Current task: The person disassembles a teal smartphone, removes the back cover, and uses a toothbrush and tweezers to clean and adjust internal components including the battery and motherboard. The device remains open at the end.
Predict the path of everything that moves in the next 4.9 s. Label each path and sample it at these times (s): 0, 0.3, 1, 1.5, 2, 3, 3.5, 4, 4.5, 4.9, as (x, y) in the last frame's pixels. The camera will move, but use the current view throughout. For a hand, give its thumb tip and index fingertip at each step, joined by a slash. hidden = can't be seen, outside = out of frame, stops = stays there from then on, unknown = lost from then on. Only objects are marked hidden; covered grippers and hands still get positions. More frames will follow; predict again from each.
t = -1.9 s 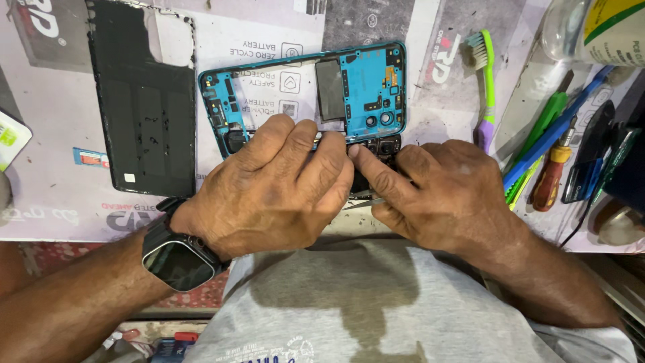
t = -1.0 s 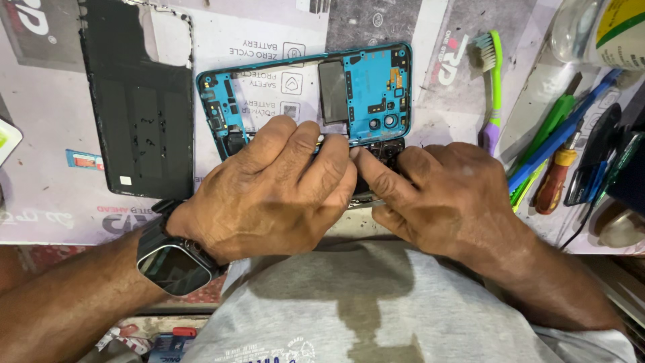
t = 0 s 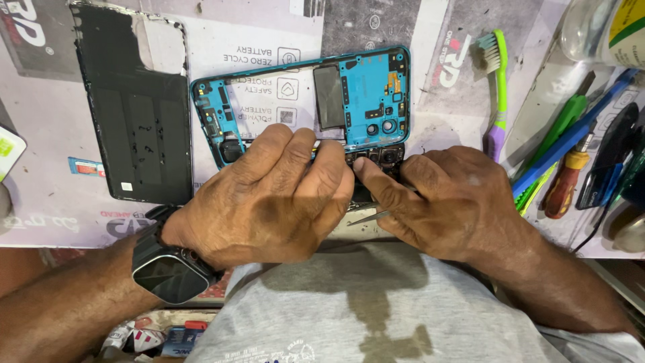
opened phone body with exposed motherboard: (359, 182) (359, 182) (358, 180) (363, 179) (337, 279) (336, 212) (348, 197) stops
left hand: (330, 183)/(337, 156) (328, 187)/(336, 157) (316, 181)/(339, 153) (311, 175)/(335, 149) (310, 291)/(323, 266) (297, 218)/(313, 194) (317, 195)/(322, 171) (323, 190)/(322, 177) (328, 189)/(332, 174) (326, 190)/(330, 175)
right hand: (376, 226)/(362, 169) (379, 213)/(362, 167) (374, 207)/(361, 164) (377, 212)/(367, 157) (353, 304)/(340, 265) (353, 242)/(341, 196) (360, 222)/(351, 175) (373, 213)/(357, 176) (372, 210)/(357, 177) (373, 210)/(350, 174)

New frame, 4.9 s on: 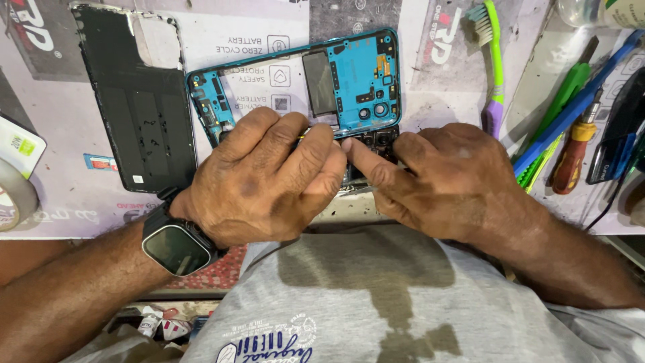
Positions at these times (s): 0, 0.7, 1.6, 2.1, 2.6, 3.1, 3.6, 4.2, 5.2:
metal tweezers: (365, 190) (361, 183) (360, 184) (363, 192) (364, 191) (364, 191) (365, 191) (381, 163) (385, 149)
right hand: (379, 184)/(352, 145) (377, 187)/(354, 142) (371, 191)/(352, 142) (381, 185)/(357, 150) (381, 188)/(363, 151) (378, 190)/(360, 152) (382, 192)/(366, 153) (402, 140)/(387, 114) (401, 124)/(401, 110)

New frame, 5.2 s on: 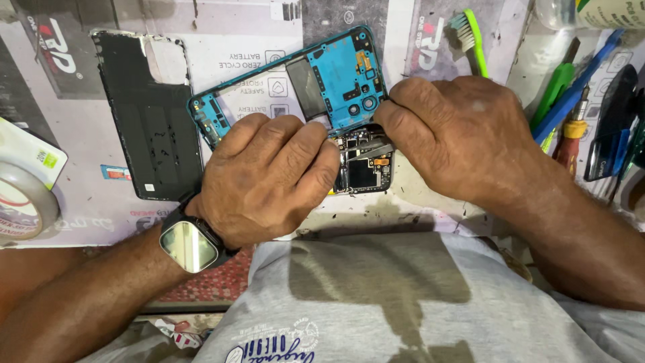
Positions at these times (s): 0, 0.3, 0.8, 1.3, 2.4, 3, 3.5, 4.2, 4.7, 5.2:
metal tweezers: (375, 150) (378, 150) (383, 151) (384, 148) (367, 206) (368, 206) (367, 204) (362, 200) (357, 194) (356, 194)
right hand: (388, 126)/(387, 113) (391, 122)/(389, 109) (395, 126)/(393, 109) (396, 122)/(395, 109) (379, 190)/(363, 162) (373, 195)/(357, 158) (360, 197)/(358, 154) (366, 205)/(354, 152) (363, 208)/(351, 150) (360, 214)/(348, 152)

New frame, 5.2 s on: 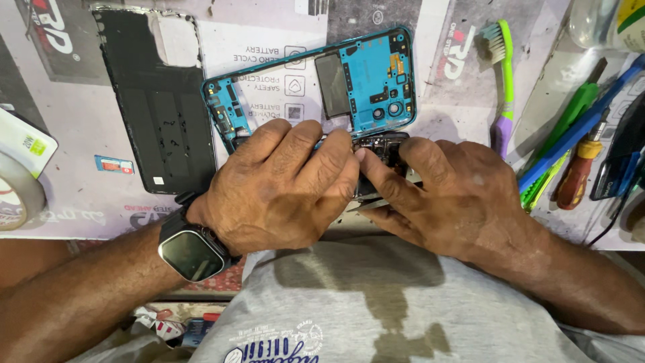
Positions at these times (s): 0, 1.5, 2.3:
right hand: (372, 224)/(367, 161) (370, 224)/(368, 155) (368, 226)/(360, 149)

